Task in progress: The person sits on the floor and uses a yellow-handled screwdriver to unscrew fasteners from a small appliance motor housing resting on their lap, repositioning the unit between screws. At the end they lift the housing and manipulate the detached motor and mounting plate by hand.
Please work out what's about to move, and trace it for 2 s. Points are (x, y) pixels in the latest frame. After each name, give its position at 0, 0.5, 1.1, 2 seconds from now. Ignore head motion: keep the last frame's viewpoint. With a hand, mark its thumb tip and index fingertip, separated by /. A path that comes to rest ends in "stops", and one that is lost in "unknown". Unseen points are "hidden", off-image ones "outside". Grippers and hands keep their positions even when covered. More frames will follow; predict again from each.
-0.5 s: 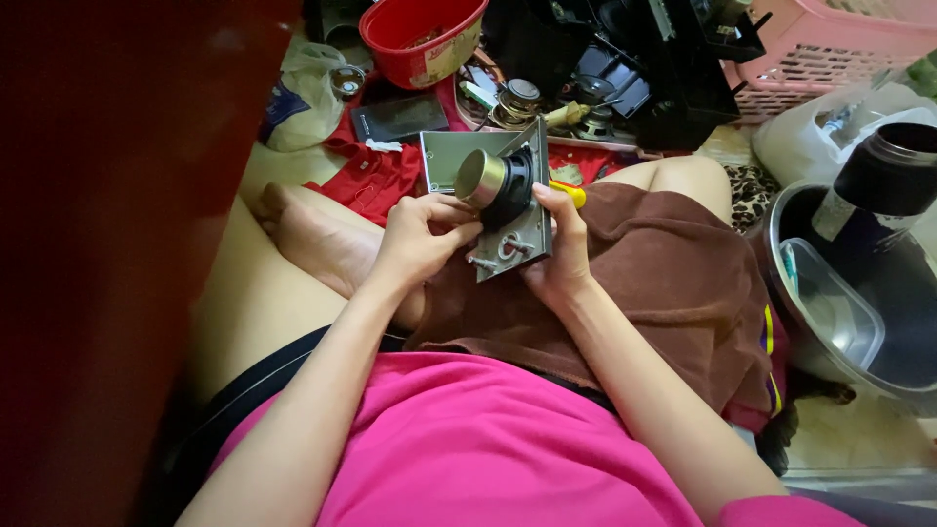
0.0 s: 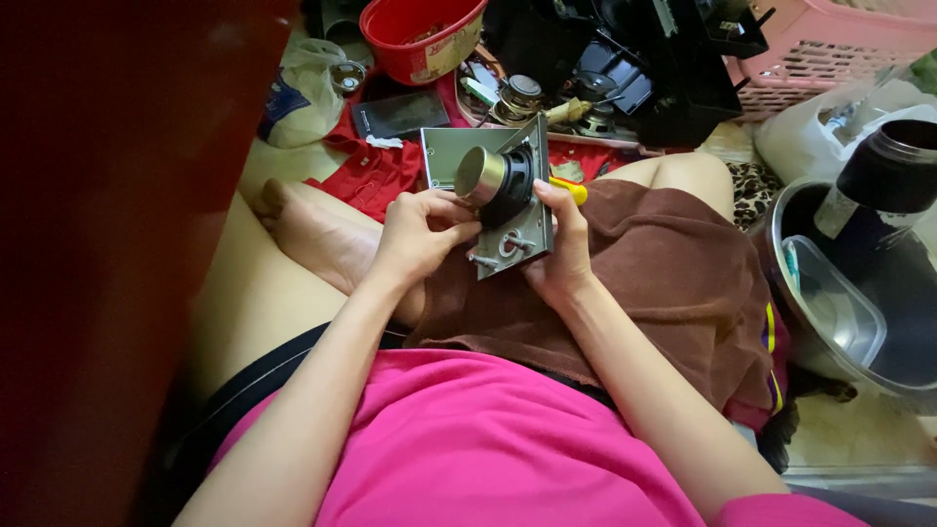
left hand: (480, 231)/(476, 218) (478, 229)/(474, 219) (474, 227)/(474, 220) (470, 212)/(472, 209)
right hand: (544, 176)/(508, 181) (540, 178)/(504, 181) (546, 178)/(507, 181) (564, 163)/(517, 168)

